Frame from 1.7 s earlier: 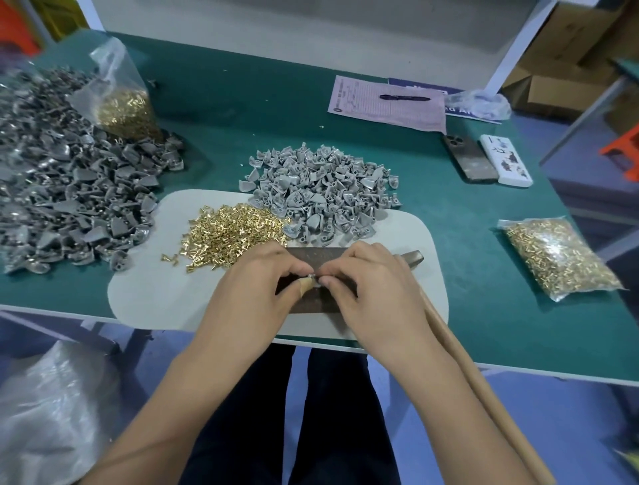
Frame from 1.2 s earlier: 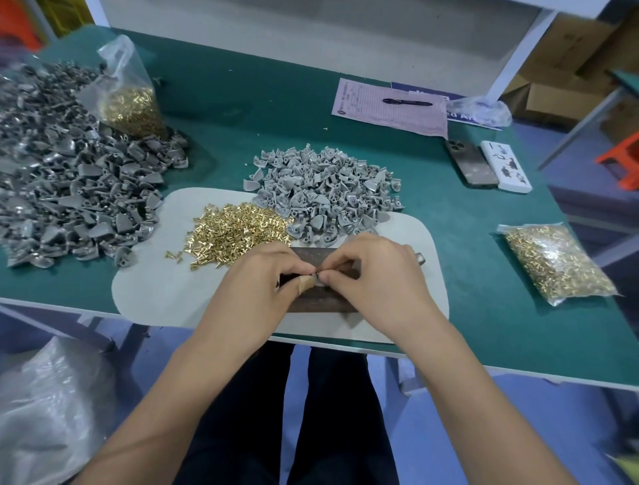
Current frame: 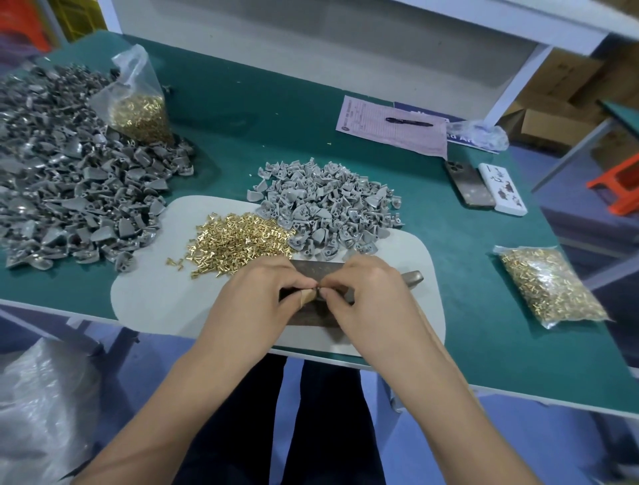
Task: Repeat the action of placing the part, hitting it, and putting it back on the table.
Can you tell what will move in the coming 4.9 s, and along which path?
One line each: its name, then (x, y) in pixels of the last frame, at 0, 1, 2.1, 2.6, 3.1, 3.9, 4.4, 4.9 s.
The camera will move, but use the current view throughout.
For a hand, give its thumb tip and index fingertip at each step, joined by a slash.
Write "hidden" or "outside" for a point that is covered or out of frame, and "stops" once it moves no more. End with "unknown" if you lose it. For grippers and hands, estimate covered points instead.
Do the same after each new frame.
wooden-handled hammer: (413, 279) (455, 354) (460, 342) (459, 344) (474, 376) (431, 327) stops
small grey plastic part: (318, 291) (325, 294) (325, 294) (326, 294) (324, 291) (135, 273) (120, 254) hidden
left hand: (315, 291)/(321, 284) (321, 290)/(322, 283) (320, 289)/(323, 282) (319, 289)/(321, 282) (316, 287)/(317, 282) (132, 277)/(131, 275) (106, 265)/(103, 260) (152, 253)/(154, 245)
right hand: (323, 287)/(316, 290) (366, 285)/(367, 267) (364, 279)/(359, 263) (366, 278)/(367, 251) (396, 280)/(390, 264) (137, 264)/(134, 267) (162, 251)/(170, 254) (169, 249)/(184, 254)

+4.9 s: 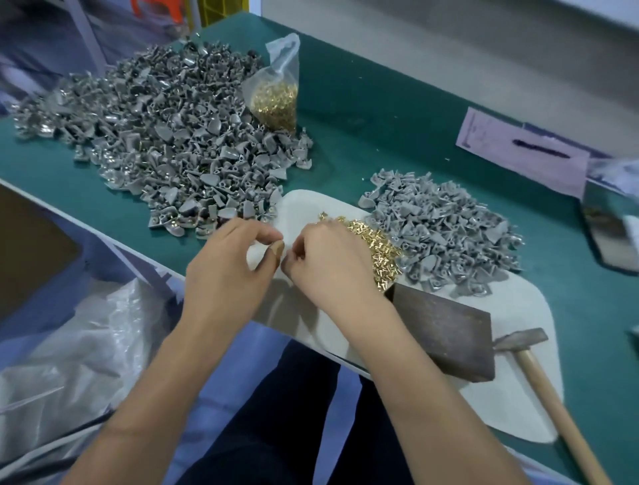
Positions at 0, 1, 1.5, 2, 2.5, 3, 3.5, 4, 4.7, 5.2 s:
wooden-handled hammer: (555, 407) (555, 407) (555, 407) (555, 407) (555, 407) (555, 407) outside (636, 461) (638, 474) (617, 461)
small grey plastic part: hidden (413, 258) (448, 329) (437, 331) (434, 331) (434, 329) (444, 336) (445, 328) stops
left hand: (275, 246)/(279, 239) (413, 254)/(413, 250) (439, 326)/(447, 319) (434, 330)/(439, 323) (438, 329)/(436, 323) (437, 330)/(438, 324) (438, 328)/(437, 323) (443, 320)/(439, 313) stops
right hand: (287, 244)/(297, 251) (473, 282)/(483, 271) (479, 325)/(480, 325) (446, 331)/(442, 333) (444, 323)/(437, 323) (443, 323)/(434, 322) (550, 366)/(556, 379) (515, 346)/(512, 318) (512, 339)/(496, 310) (508, 340)/(499, 311)

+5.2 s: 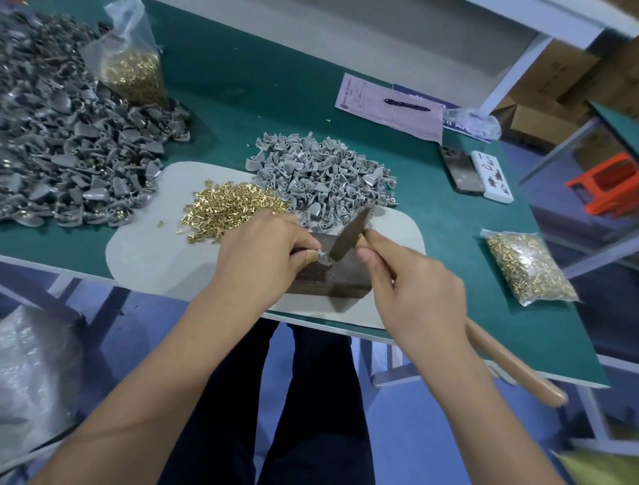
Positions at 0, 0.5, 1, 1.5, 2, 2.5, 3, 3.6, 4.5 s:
wooden-handled hammer: (447, 315) (456, 332) (426, 299) stops
small grey plastic part: (323, 258) (318, 246) (150, 240) (122, 221) hidden hidden hidden hidden hidden
small grey plastic part: hidden hidden hidden hidden hidden (300, 214) (305, 198) (324, 266) (317, 262)
left hand: (321, 247)/(320, 246) (309, 245)/(310, 243) (147, 246)/(145, 246) (115, 225)/(114, 226) (182, 222)/(187, 216) (294, 210)/(293, 196) (307, 203)/(309, 193) (327, 275)/(325, 252) (316, 261)/(316, 257)
right hand: (366, 248)/(361, 229) (376, 241)/(371, 226) (153, 234)/(152, 237) (154, 215)/(160, 223) (213, 207)/(212, 208) (329, 222)/(330, 216) (340, 213)/(335, 201) (355, 249)/(352, 242) (324, 261)/(318, 263)

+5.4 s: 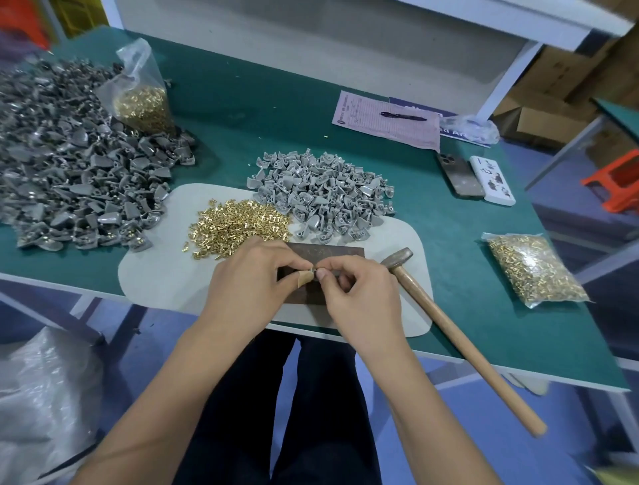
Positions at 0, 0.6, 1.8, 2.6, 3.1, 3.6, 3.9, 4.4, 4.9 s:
wooden-handled hammer: (456, 336) (456, 336) (425, 334) (414, 332) (474, 352) (404, 300) stops
small grey plastic part: (315, 272) (318, 275) (319, 276) (320, 275) (321, 274) (263, 252) (151, 256) (141, 241) hidden
left hand: (315, 272)/(312, 268) (313, 270)/(311, 267) (313, 270)/(311, 265) (315, 272)/(313, 265) (314, 268)/(312, 267) (255, 259)/(256, 254) (151, 262)/(151, 264) (131, 245)/(133, 247) (156, 244)/(151, 239)
right hand: (322, 271)/(316, 273) (341, 265)/(338, 252) (361, 271)/(353, 258) (358, 271)/(353, 257) (416, 281)/(414, 258) (271, 248)/(265, 233) (160, 253)/(154, 248) (180, 242)/(181, 243) (181, 240)/(192, 242)

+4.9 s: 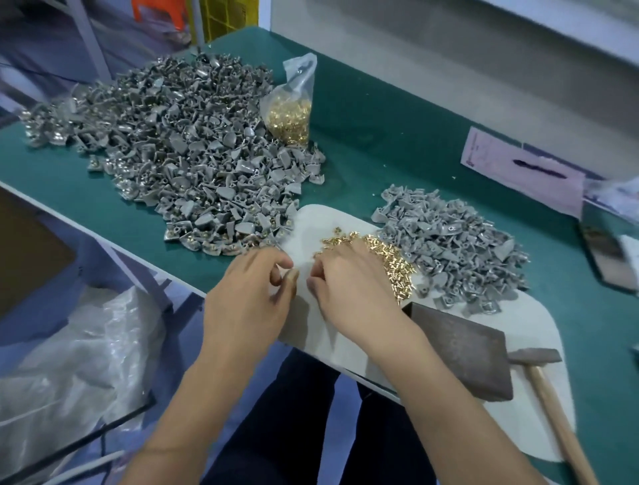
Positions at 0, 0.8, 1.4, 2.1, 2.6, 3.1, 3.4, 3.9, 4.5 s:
wooden-handled hammer: (557, 418) (557, 418) (557, 418) (557, 418) (557, 418) (557, 418) outside outside outside
small grey plastic part: hidden (442, 287) (463, 349) (462, 344) (462, 345) (461, 345) (465, 348) stops
left hand: (291, 272)/(289, 266) (452, 282)/(435, 271) (469, 360)/(473, 345) (458, 342)/(463, 331) (456, 345)/(458, 341) (458, 345)/(456, 341) (455, 343)/(456, 341) (459, 342)/(459, 335) (460, 342)/(463, 336)
right hand: (309, 270)/(317, 272) (503, 305)/(495, 292) (517, 338)/(520, 333) (469, 348)/(470, 340) (467, 345)/(461, 346) (468, 347)/(459, 344) (536, 391)/(557, 388) (561, 381)/(538, 372) (539, 378)/(519, 349)

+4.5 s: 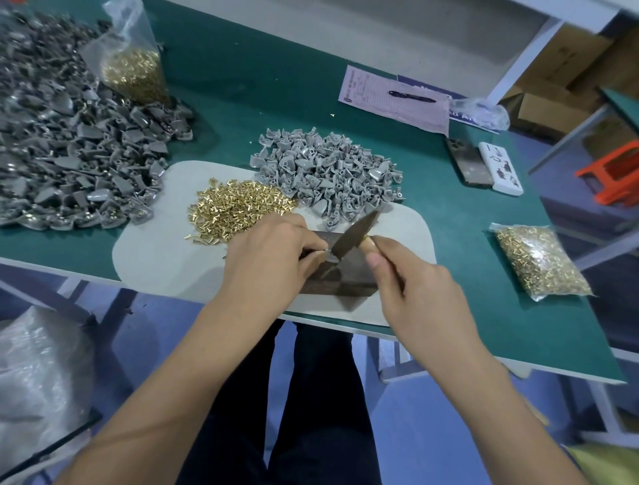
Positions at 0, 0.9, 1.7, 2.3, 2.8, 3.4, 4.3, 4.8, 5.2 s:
wooden-handled hammer: (443, 322) (478, 351) (442, 344) stops
small grey plastic part: (330, 257) (334, 256) (186, 244) (133, 221) (132, 178) hidden hidden hidden hidden
left hand: (328, 250)/(330, 244) (327, 248)/(329, 242) (185, 258)/(181, 251) (117, 224)/(127, 224) (114, 206)/(113, 191) (194, 217)/(199, 217) (351, 217)/(355, 223) (344, 223)/(339, 215) (358, 231)/(355, 227)
right hand: (376, 254)/(369, 240) (420, 284)/(413, 256) (190, 240)/(189, 241) (137, 214)/(133, 214) (151, 173)/(143, 176) (223, 213)/(214, 203) (381, 247)/(381, 250) (393, 257)/(394, 248) (389, 254)/(390, 243)

